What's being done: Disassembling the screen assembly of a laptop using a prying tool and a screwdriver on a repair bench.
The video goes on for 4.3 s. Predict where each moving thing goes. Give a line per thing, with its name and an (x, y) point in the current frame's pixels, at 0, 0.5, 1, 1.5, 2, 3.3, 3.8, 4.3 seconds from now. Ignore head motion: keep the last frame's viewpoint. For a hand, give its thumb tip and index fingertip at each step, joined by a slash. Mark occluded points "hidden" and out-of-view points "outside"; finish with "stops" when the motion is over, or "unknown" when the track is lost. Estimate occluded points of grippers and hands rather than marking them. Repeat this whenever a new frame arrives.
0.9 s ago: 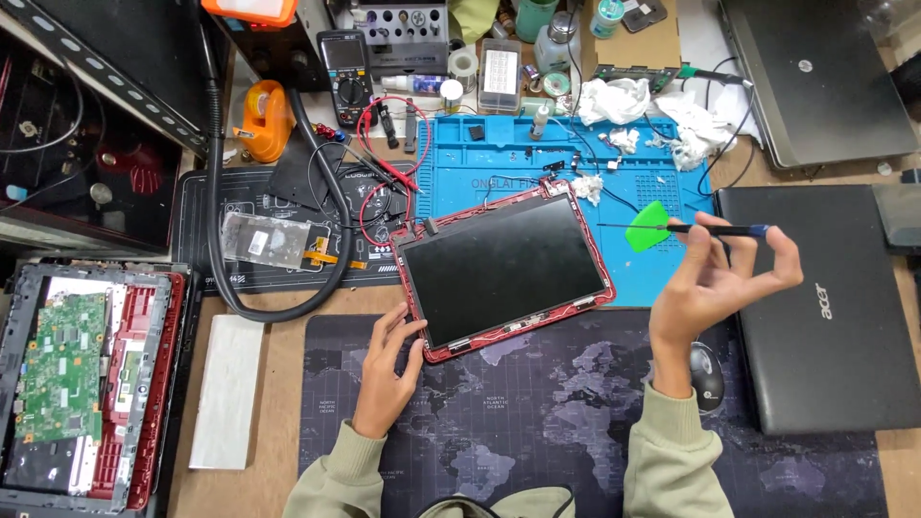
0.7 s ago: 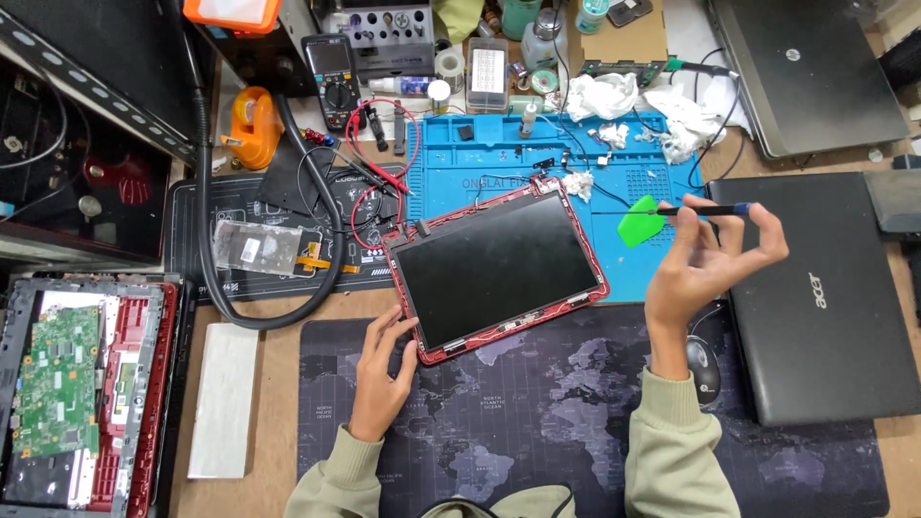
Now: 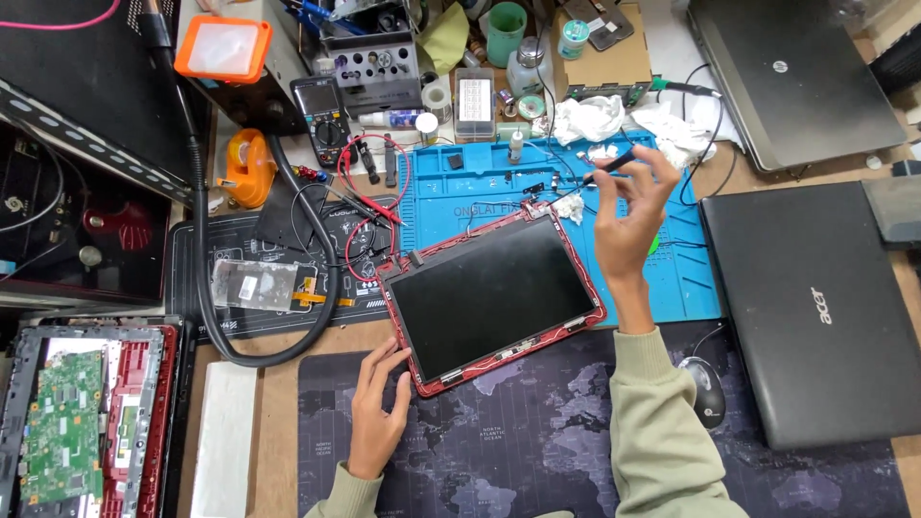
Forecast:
black and blue precision screwdriver: (596, 174) (586, 165) (579, 160) (567, 168) (562, 170) (581, 156) (579, 160) (572, 160)
left hand: (409, 377)/(408, 351) (406, 377)/(407, 351) (411, 378)/(410, 349) (414, 379)/(409, 346) (403, 376)/(398, 347) (391, 296)/(393, 283) (394, 297)/(395, 281) (397, 297)/(402, 288)
right hand: (601, 170)/(634, 152) (575, 163)/(615, 144) (587, 141)/(608, 133) (563, 139)/(588, 136) (558, 146)/(579, 139) (575, 148)/(601, 129) (575, 149)/(597, 130) (577, 151)/(589, 126)

